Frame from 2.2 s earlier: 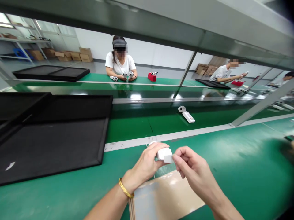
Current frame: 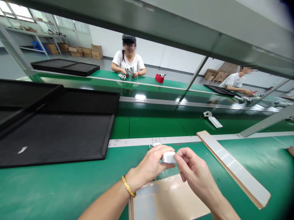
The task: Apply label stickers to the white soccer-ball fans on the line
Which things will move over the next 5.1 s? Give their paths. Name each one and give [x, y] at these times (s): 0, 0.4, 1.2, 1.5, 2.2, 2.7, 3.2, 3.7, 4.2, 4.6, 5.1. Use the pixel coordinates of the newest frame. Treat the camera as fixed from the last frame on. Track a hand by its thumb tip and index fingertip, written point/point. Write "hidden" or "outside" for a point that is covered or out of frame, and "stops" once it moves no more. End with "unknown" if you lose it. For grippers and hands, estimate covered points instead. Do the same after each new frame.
white soccer-ball fan: [166, 156] [167, 156] [167, 155] [167, 155] [167, 156] [167, 155] [168, 155] [168, 155] [168, 154] [168, 156] [167, 162]
right hand: [176, 154]/[178, 162] [175, 153]/[177, 162] [175, 154]/[177, 161] [176, 156]/[177, 161] [182, 154]/[183, 162] [177, 153]/[179, 161] stops

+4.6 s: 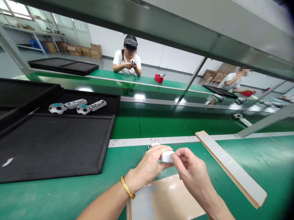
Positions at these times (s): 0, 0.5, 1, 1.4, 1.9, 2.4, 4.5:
white soccer-ball fan: [165, 156] [164, 162] [161, 120] [162, 117] stops
white soccer-ball fan: [91, 108] [91, 108] [104, 106] [106, 107] [92, 110] [110, 136] [162, 141]
black two-section tray: [62, 128] [62, 128] [62, 128] [62, 128] [83, 126] [70, 116] [70, 116]
left hand: [177, 166]/[174, 155] [175, 169]/[172, 156] [116, 119]/[114, 110] [108, 112]/[106, 107] [90, 113]/[94, 116] [117, 140]/[115, 127] [159, 156]/[158, 142]

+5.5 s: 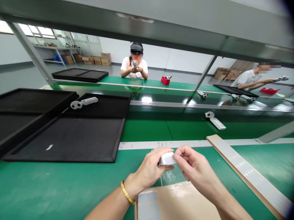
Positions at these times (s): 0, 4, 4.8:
white soccer-ball fan: [166, 159] [209, 120] [209, 120]
white soccer-ball fan: [85, 103] [116, 118] [168, 154]
left hand: [175, 169]/[175, 153] [111, 122]/[105, 115] [144, 150]/[158, 148]
right hand: [174, 153]/[178, 163] [164, 205]/[158, 199] [157, 192]/[155, 189]

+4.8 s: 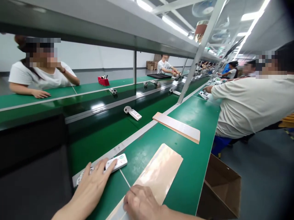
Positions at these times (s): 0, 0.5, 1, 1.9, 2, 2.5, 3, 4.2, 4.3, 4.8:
white soccer-ball fan: [105, 169] [104, 152] [108, 158] [110, 171] [110, 171] [110, 173] stops
left hand: [97, 175]/[114, 159] [107, 158]/[104, 142] [119, 157]/[114, 147] [129, 171]/[124, 155] [130, 172]/[124, 155] [130, 174]/[126, 157] stops

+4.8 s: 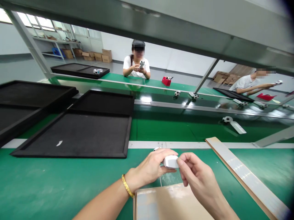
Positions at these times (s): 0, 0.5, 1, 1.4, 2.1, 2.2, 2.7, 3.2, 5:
white soccer-ball fan: [170, 161] [170, 161] [170, 160] [170, 159] [219, 120] stops
stack of tan sticker sheets: [178, 205] [178, 205] [178, 205] [178, 205] [178, 205] [178, 205] [173, 204] [195, 198] [197, 194]
right hand: [178, 158]/[180, 168] [178, 158]/[180, 168] [179, 160]/[179, 167] [179, 154]/[175, 153] [188, 183]/[183, 184] [187, 193]/[182, 192] [191, 185]/[185, 183] [194, 191]/[188, 189] unknown

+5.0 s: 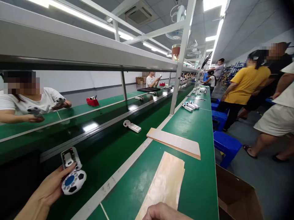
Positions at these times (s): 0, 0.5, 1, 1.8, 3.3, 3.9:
white soccer-ball fan: [73, 171] [99, 216] outside outside outside [90, 165]
left hand: [74, 163]/[77, 162] [111, 218]/[104, 203] outside/[105, 215] outside/[106, 215] outside/[107, 219] [99, 170]/[99, 161]

